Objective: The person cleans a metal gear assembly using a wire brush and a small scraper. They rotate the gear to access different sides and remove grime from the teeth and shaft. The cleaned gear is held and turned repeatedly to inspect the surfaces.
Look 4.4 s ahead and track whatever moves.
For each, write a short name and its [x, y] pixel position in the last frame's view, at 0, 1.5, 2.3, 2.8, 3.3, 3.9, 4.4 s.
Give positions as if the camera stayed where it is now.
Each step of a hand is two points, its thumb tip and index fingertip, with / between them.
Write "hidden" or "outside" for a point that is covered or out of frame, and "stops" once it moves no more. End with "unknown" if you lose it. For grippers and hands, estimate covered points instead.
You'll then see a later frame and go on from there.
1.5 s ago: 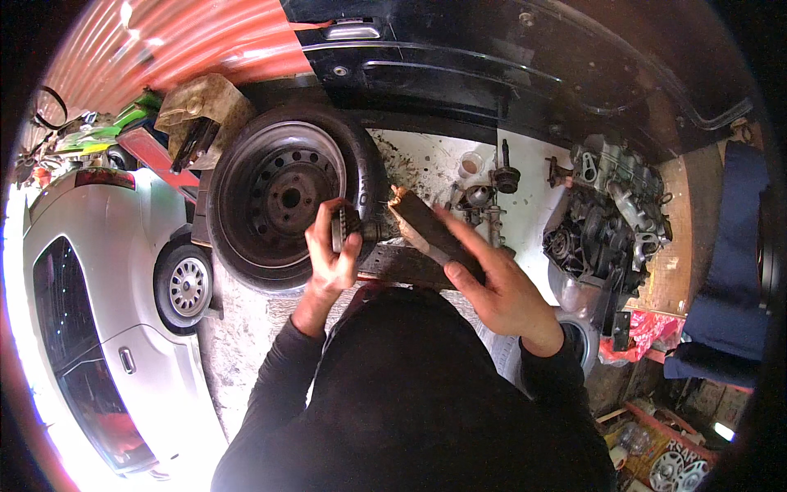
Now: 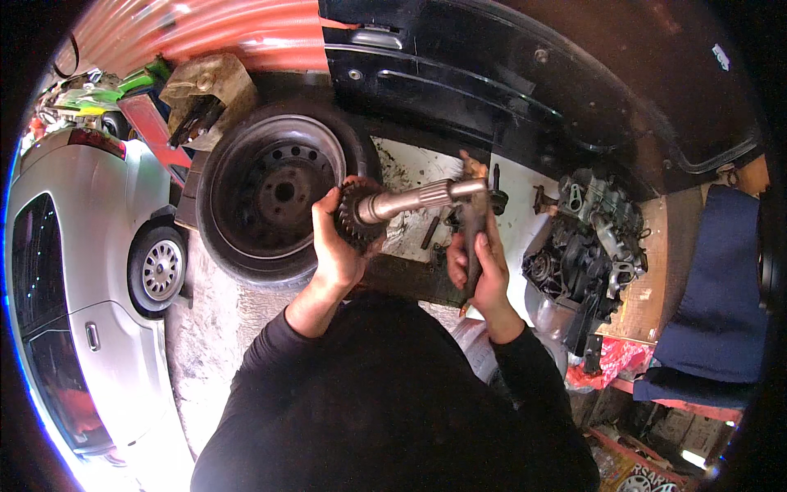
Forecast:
splined steel gear shaft: [400, 203] [371, 167] [375, 159] [349, 171] [397, 172] [325, 231] [359, 240]
wooden block wire brush: [473, 221] [403, 203] [448, 175] [391, 203] [375, 189] [500, 261] [501, 242]
left hand: [323, 187]/[369, 179] [349, 175]/[331, 135] [349, 176]/[322, 130] [348, 193]/[324, 131] [306, 171]/[321, 131] [286, 226]/[318, 221] [316, 232]/[344, 235]
right hand: [469, 236]/[455, 212] [390, 238]/[405, 186] [408, 224]/[425, 171] [393, 244]/[400, 173] [382, 258]/[377, 200] [494, 273]/[500, 267] [496, 256]/[505, 250]

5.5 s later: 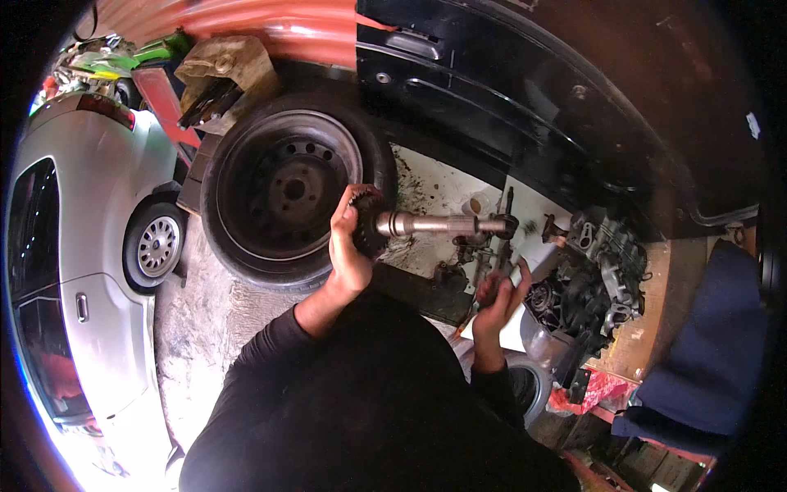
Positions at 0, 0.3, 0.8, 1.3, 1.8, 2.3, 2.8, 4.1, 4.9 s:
splined steel gear shaft: [418, 224] [440, 171] [437, 194] [437, 188] [445, 203] [406, 198] [399, 202] [402, 271] [405, 301]
small black-handled wire brush: [492, 285] [422, 239] [417, 250] [409, 242] [413, 253] [449, 266] [411, 269] [457, 254] [455, 265]
left hand: [344, 210]/[375, 196] [357, 164]/[413, 178] [346, 180]/[393, 175] [339, 175]/[389, 169] [347, 189]/[395, 174] [330, 174]/[396, 184] [324, 177]/[396, 174] [363, 186]/[420, 220] [379, 214]/[423, 249]
right hand: [494, 276]/[499, 256] [434, 284]/[428, 243] [424, 287]/[425, 245] [425, 279]/[416, 245] [420, 290]/[417, 257] [441, 289]/[441, 257] [422, 294]/[411, 267] [476, 268]/[448, 241] [485, 284]/[458, 263]

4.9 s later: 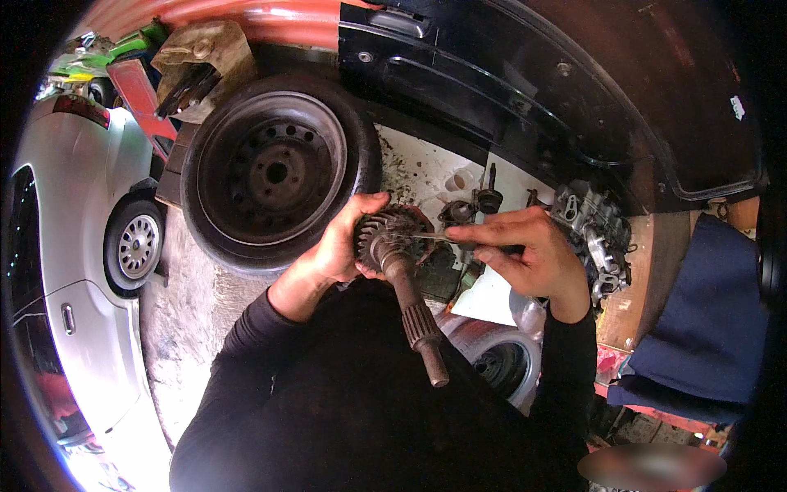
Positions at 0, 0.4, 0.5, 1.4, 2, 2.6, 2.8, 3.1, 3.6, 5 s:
splined steel gear shaft: [402, 280] [401, 275] [405, 272] [370, 244] [376, 219] [404, 227] [430, 219] [459, 248] [490, 242] hidden
small black-handled wire brush: [453, 239] [458, 242] [485, 251] [451, 244] [449, 238] [433, 239] [445, 228] [467, 254] [491, 245] hidden
left hand: [371, 192]/[415, 226] [376, 191]/[419, 230] [378, 192]/[419, 236] [359, 174]/[412, 210] [365, 178]/[416, 212] [371, 223]/[404, 228] [397, 234]/[412, 236] [423, 271]/[418, 261] [427, 286]/[422, 268] [361, 277]/[357, 272]
right hand: [484, 256]/[456, 235] [490, 263]/[464, 236] [502, 269]/[477, 244] [476, 260]/[455, 232] [450, 265]/[448, 231] [410, 244]/[423, 230] [435, 227]/[426, 226] [458, 252]/[455, 256] [486, 246]/[489, 251] [475, 199]/[495, 202]

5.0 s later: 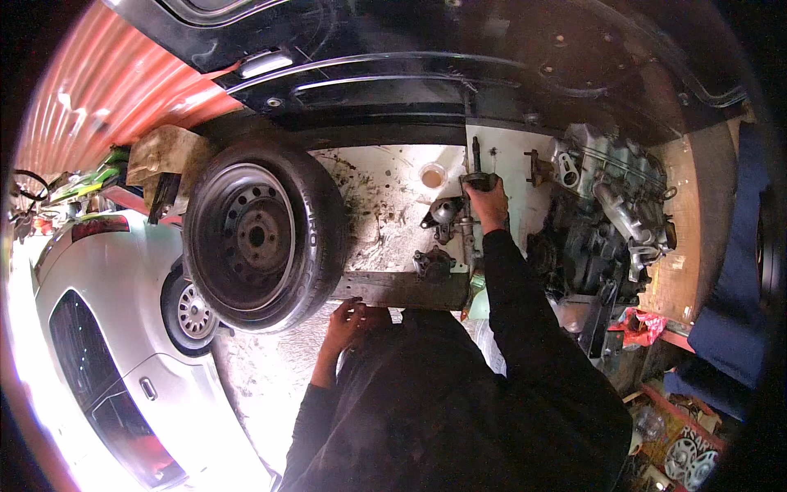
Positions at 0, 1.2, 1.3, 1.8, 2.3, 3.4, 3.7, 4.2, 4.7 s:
small black-handled wire brush: hidden [467, 250] [444, 229] [454, 205] [320, 301] [344, 252] [299, 290] [321, 288] [311, 343]
helical gear shaft with bearing: [478, 181] [420, 270] [408, 277] [304, 261] [252, 262] [232, 261] [234, 252] [232, 271] [224, 293]
left hand: [362, 307]/[361, 301] [394, 264]/[406, 234] [379, 277]/[377, 249] [299, 291]/[312, 292] [258, 293]/[282, 297] [249, 285]/[253, 284] [249, 280]/[252, 282] [248, 291]/[248, 285] [243, 312]/[249, 299]
right hand: [465, 185]/[493, 178] [440, 279]/[440, 245] [427, 283]/[421, 248] [463, 244]/[419, 194] [332, 322]/[312, 285] [344, 283]/[330, 236] [314, 315]/[287, 274] [338, 307]/[327, 261] [319, 334]/[284, 318]

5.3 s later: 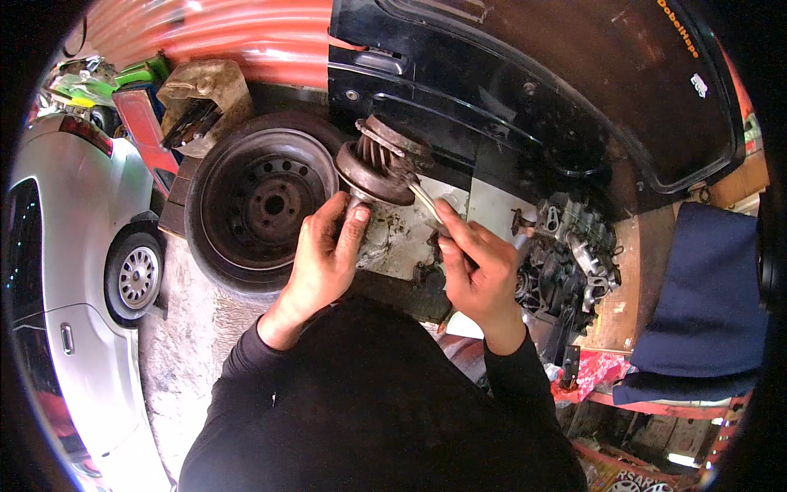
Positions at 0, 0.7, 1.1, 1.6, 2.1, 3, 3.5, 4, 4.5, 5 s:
small black-handled wire brush: [437, 218] [426, 225] [415, 223] [422, 224] [429, 216] [399, 233] [392, 224] [413, 208] [393, 227] [413, 190]
helical gear shaft with bearing: [376, 173] [376, 174] [376, 173] [359, 160] [337, 146] [359, 182] [353, 182] [347, 180] [331, 176] [327, 184]
left hand: [364, 210]/[350, 226] [362, 212]/[344, 216] [363, 212]/[340, 213] [343, 193]/[324, 203] [339, 191]/[350, 172] [345, 200]/[351, 192] [338, 197]/[352, 189] [317, 194]/[332, 187] [295, 195]/[318, 196] [295, 197]/[326, 208]
right hand: [443, 242]/[437, 202] [428, 250]/[420, 216] [427, 250]/[418, 215] [430, 242]/[428, 209] [423, 238]/[430, 213] [409, 247]/[385, 215] [413, 249]/[393, 216] [419, 232]/[408, 201] [409, 240]/[393, 207] [420, 219]/[412, 188]

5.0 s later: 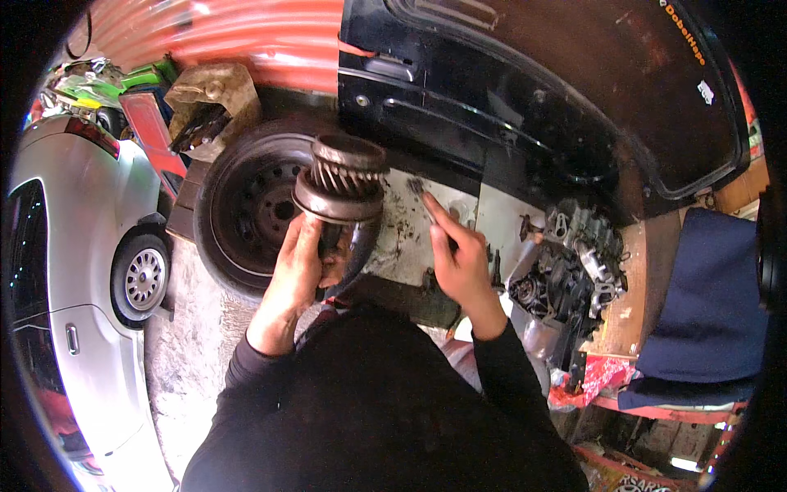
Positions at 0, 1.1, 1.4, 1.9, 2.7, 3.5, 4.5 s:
small black-handled wire brush: [425, 200] [432, 289] [413, 274] [436, 261] [429, 279] [465, 264] [478, 248]
helical gear shaft with bearing: [339, 194] [355, 275] [350, 273] [372, 272] [357, 278] [370, 260] [381, 271]
left hand: [308, 208]/[339, 218] [352, 296]/[350, 252] [338, 288]/[347, 255] [357, 286]/[372, 269] [355, 293]/[358, 256] [381, 289]/[389, 243] [373, 281]/[386, 245]
right hand: [433, 229]/[424, 198] [464, 302]/[438, 280] [449, 295]/[415, 264] [458, 283]/[435, 251] [462, 304]/[435, 278] [495, 285]/[463, 254] [513, 268]/[483, 247]

